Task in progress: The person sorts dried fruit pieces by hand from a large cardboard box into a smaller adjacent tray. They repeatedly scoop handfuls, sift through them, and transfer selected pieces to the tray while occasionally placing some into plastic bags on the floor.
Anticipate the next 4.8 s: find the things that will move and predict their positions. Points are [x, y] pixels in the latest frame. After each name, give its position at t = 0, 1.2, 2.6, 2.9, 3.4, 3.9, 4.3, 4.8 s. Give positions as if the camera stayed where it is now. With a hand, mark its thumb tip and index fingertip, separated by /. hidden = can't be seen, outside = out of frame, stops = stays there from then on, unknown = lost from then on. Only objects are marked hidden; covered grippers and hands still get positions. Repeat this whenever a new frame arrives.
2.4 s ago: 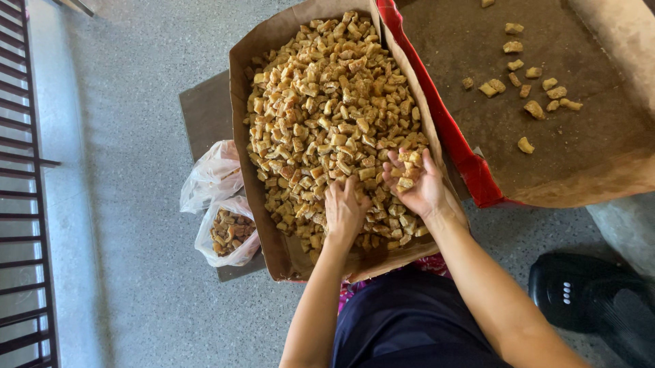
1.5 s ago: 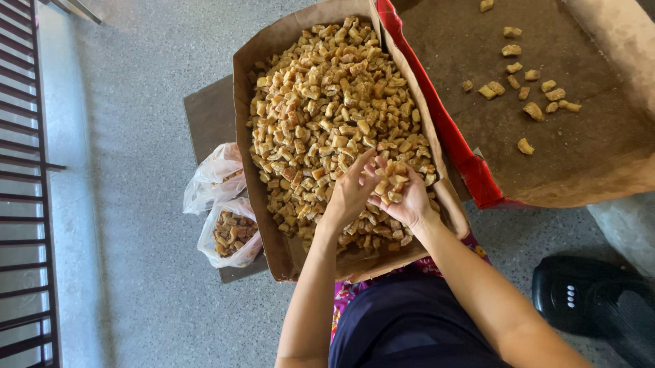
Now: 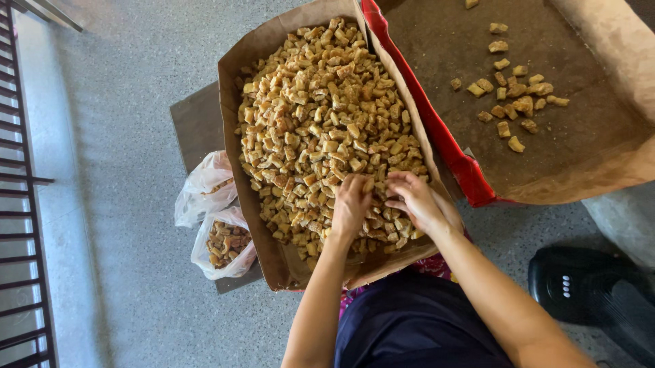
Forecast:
handful of dried fruit pieces: hidden [363, 182] [374, 195] [377, 190] [396, 185] [405, 177] [401, 179] [376, 181]
single dried fruit piece: hidden hidden [268, 217] [226, 248] hidden hidden hidden hidden
left hand: [367, 191]/[367, 179] [348, 177]/[369, 178] [261, 223]/[263, 215] [224, 250]/[220, 245] [307, 189]/[308, 177] [347, 192]/[336, 170] [340, 178]/[334, 168] [350, 165]/[356, 158]
right hand: [392, 184]/[388, 177] [394, 158]/[362, 160] [380, 165]/[358, 174] [381, 166]/[363, 174] [395, 163]/[387, 156] [420, 149]/[391, 152] [417, 157]/[387, 157] [399, 156]/[369, 157]

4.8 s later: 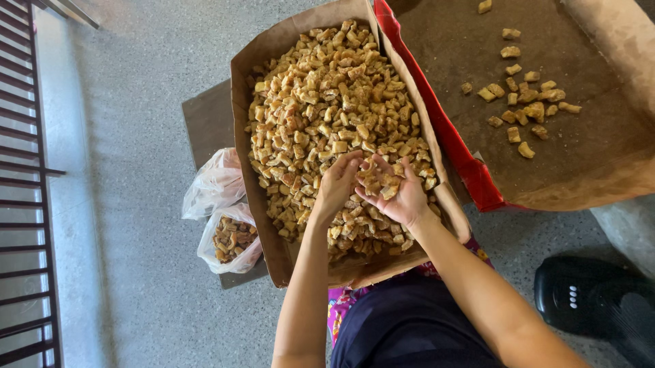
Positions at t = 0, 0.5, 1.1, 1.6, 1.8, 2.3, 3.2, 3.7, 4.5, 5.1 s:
handful of dried fruit pieces: [381, 180] [378, 180] [405, 177] [382, 183] [381, 183] [389, 177] [384, 181] [382, 181] [382, 184] [379, 196]
left hand: [355, 163]/[362, 156] [350, 167]/[353, 151] [358, 210]/[357, 192] [370, 174]/[379, 163] [366, 173]/[381, 158] [350, 238]/[346, 208] [365, 180]/[360, 157] [361, 175]/[361, 161] [366, 182]/[365, 169] [370, 180]/[369, 175]
right hand: [405, 156]/[375, 156] [402, 159]/[374, 157] [419, 156]/[399, 156] [395, 158]/[370, 159] [400, 158]/[372, 161] [405, 154]/[381, 152] [402, 160]/[374, 157] [400, 161]/[371, 159] [397, 161]/[374, 164] [381, 172]/[376, 184]

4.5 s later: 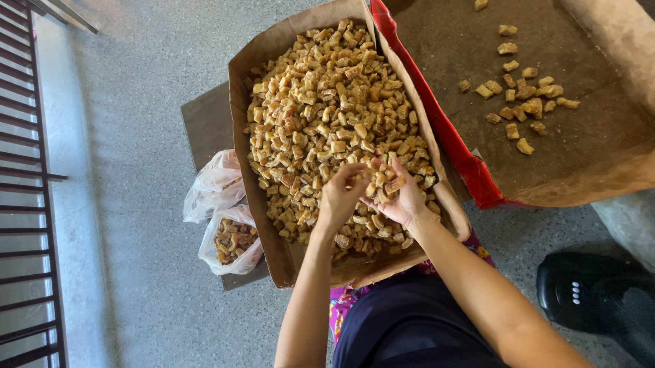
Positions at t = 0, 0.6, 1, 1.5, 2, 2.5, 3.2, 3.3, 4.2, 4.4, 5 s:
handful of dried fruit pieces: [382, 183] [378, 195] [381, 187] [394, 178] [525, 95] hidden hidden hidden hidden hidden hidden
left hand: [365, 181]/[364, 168] [370, 179]/[368, 174] [362, 171]/[364, 165] [343, 177]/[342, 165] [366, 215]/[358, 191] [336, 191]/[336, 178] [310, 196]/[313, 189] [319, 195]/[317, 188] [336, 220]/[331, 218] [337, 215]/[338, 214] [338, 212]/[337, 205]
right hand: [395, 159]/[373, 163] [380, 171]/[375, 183] [393, 163]/[374, 171] [409, 152]/[381, 155] [575, 62]/[551, 82] [401, 155]/[400, 151] [376, 169]/[373, 163] [372, 169]/[369, 153] [379, 209]/[379, 203] [393, 207]/[381, 208] [390, 184]/[395, 180]

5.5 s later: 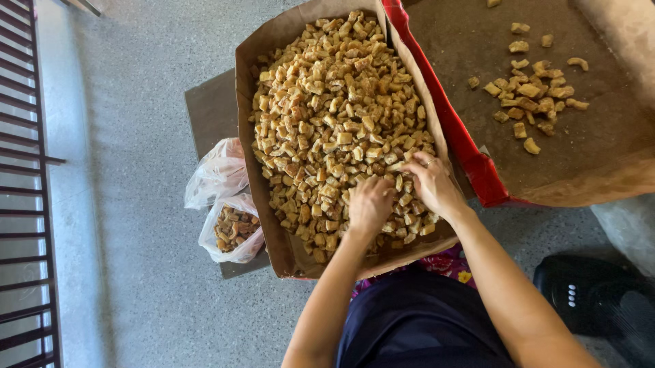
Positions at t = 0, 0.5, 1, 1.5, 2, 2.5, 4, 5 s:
single dried fruit piece: hidden [392, 185] [242, 226] hidden hidden hidden hidden hidden
handful of dried fruit pieces: hidden hidden hidden hidden hidden [366, 173] [379, 178] [384, 174]
left hand: [392, 187]/[390, 183] [382, 190]/[382, 188] [238, 235]/[235, 232] [266, 198]/[265, 189] [372, 197]/[347, 164] [368, 197]/[344, 165] [358, 167]/[361, 155] [379, 191]/[374, 181]
right hand: [421, 179]/[403, 169] [418, 175]/[411, 155] [417, 176]/[420, 153] [404, 163]/[402, 145] [377, 181]/[377, 151] [363, 180]/[363, 157] [403, 153]/[372, 153] [399, 155]/[371, 159]

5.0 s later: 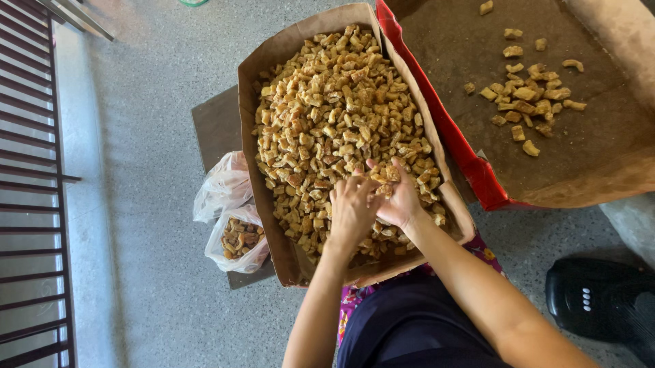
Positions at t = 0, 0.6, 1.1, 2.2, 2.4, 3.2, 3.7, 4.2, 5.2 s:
handful of dried fruit pieces: hidden hidden hidden hidden hidden [371, 184] [384, 178] [410, 173] [371, 199]
left hand: [380, 196]/[374, 185] [380, 193]/[379, 185] [361, 189]/[344, 168] [364, 205]/[357, 180] [373, 209]/[356, 176] [350, 162]/[367, 161] [339, 171]/[339, 166] [360, 211]/[353, 194] [358, 181]/[350, 172]
right hand: [398, 159]/[370, 165] [399, 160]/[373, 162] [401, 158]/[383, 156] [455, 112]/[455, 115] [398, 167]/[397, 163] [386, 158]/[363, 167] [397, 155]/[383, 156] [414, 155]/[402, 155] [366, 179]/[360, 181]

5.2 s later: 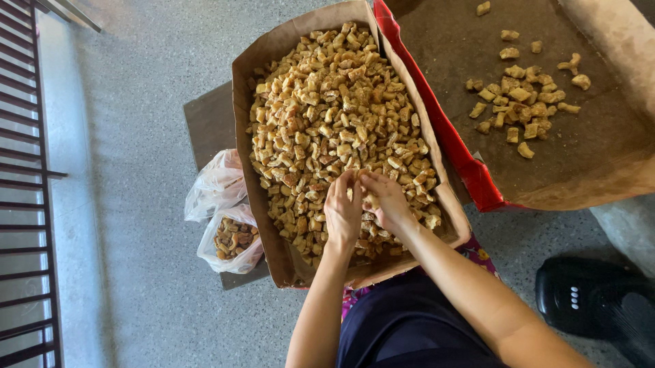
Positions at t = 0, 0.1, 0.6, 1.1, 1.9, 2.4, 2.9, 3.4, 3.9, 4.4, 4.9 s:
handful of dried fruit pieces: [369, 199] [368, 194] [379, 188] [473, 131] hidden hidden hidden hidden hidden hidden hidden
handful of dried fruit pieces: hidden hidden hidden hidden hidden hidden [379, 188] [382, 189] [379, 191] [377, 189] [477, 131]
left hand: [356, 181]/[348, 172] [350, 182]/[347, 171] [361, 184]/[362, 169] [383, 202]/[362, 166] [382, 211]/[371, 181] [374, 178]/[376, 169] [369, 164]/[375, 157] [363, 188]/[367, 178] [362, 183]/[365, 176] [359, 176]/[370, 165] [321, 199]/[324, 196]
right hand: [365, 179]/[358, 181] [370, 172]/[364, 178] [393, 162]/[369, 170] [508, 106]/[475, 115] [398, 151]/[396, 150] [401, 159]/[378, 164] [396, 163]/[371, 169] [394, 161]/[367, 160] [391, 162]/[362, 165] [390, 167]/[371, 172] [499, 104]/[482, 112]

